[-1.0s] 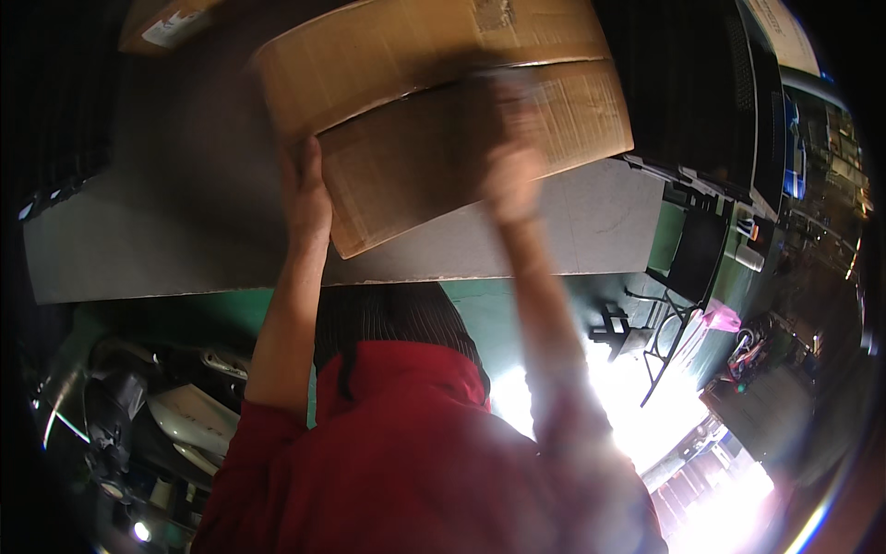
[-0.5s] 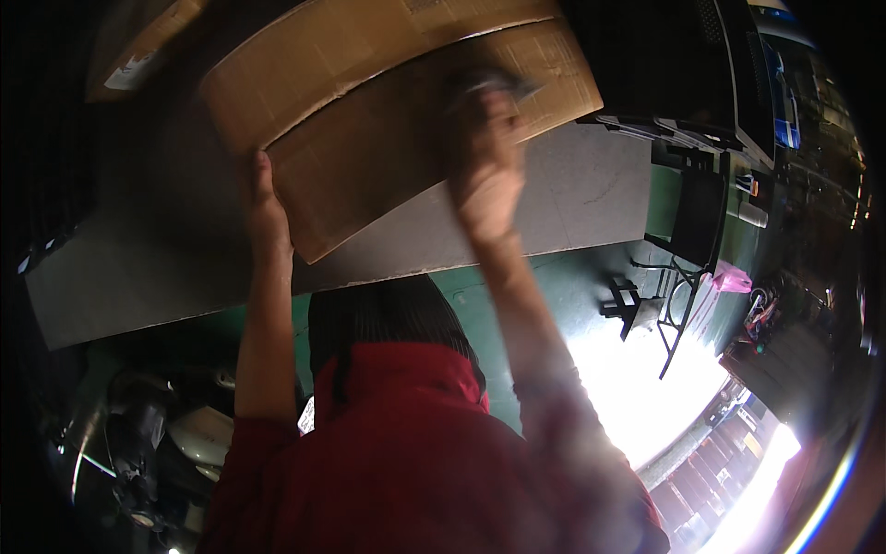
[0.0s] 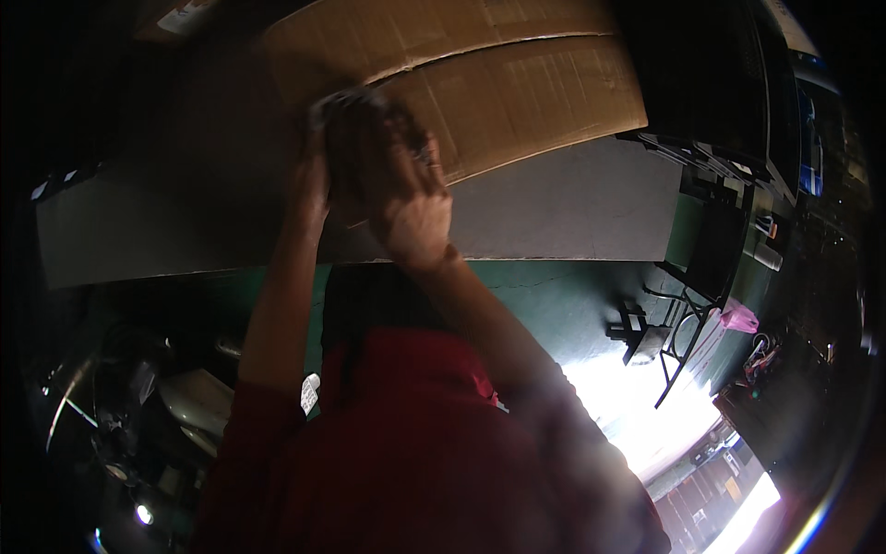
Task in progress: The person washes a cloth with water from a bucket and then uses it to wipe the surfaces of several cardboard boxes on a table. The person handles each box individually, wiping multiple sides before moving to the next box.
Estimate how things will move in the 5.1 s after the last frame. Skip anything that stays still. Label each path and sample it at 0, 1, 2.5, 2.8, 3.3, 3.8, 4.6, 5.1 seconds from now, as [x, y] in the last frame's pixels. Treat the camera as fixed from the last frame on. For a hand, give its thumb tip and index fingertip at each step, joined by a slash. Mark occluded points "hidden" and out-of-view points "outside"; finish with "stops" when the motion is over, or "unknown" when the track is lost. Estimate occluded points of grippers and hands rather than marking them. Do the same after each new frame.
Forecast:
brown cardboard box: [457, 76] [443, 82] [473, 73] [454, 65] [420, 13] outside hidden hidden
taped cardboard box with white label: [180, 17] [180, 17] [180, 17] [180, 17] [180, 17] [180, 17] hidden [207, 3]
gray wiping cloth: [349, 118] [543, 54] [530, 100] [583, 73] [589, 2] outside outside outside
left hand: [296, 116]/[301, 115] [301, 28]/[296, 18] [283, 38]/[282, 30] [287, 41]/[288, 31] [334, 102]/[300, 85] outside [144, 53]/[151, 61] [184, 81]/[175, 98]
right hand: [399, 169]/[404, 117] [502, 108]/[511, 66] [507, 150]/[511, 110] [608, 87]/[620, 67] outside unknown

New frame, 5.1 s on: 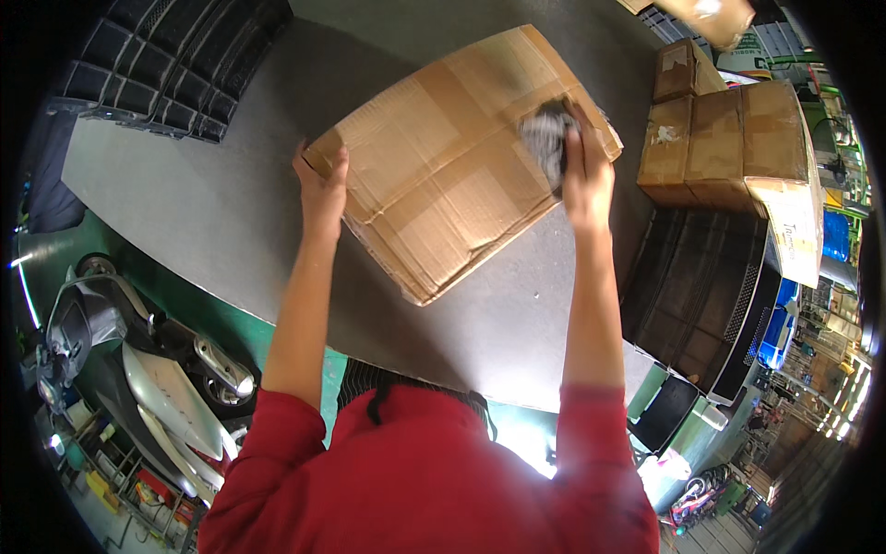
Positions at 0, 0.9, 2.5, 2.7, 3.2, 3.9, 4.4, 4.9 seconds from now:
taped cardboard box with white label: [457, 163] [462, 163] [471, 169] [469, 163] [469, 164] [458, 172] [492, 164] [488, 172]
gray wiping cloth: [550, 138] [423, 84] [563, 133] [475, 176] [449, 218] [493, 165] [401, 181] [533, 116]
left hand: [340, 143]/[311, 138] [332, 162]/[314, 156] [413, 235]/[343, 215] [404, 229]/[340, 211] [401, 229]/[342, 210] [405, 222]/[354, 198] [419, 214]/[377, 176] [413, 218]/[370, 188]
right hand: [573, 132]/[573, 109] [446, 84]/[433, 59] [535, 154]/[545, 126] [514, 185]/[515, 155] [504, 217]/[497, 196] [491, 206]/[498, 186] [399, 186]/[391, 154] [512, 148]/[526, 110]

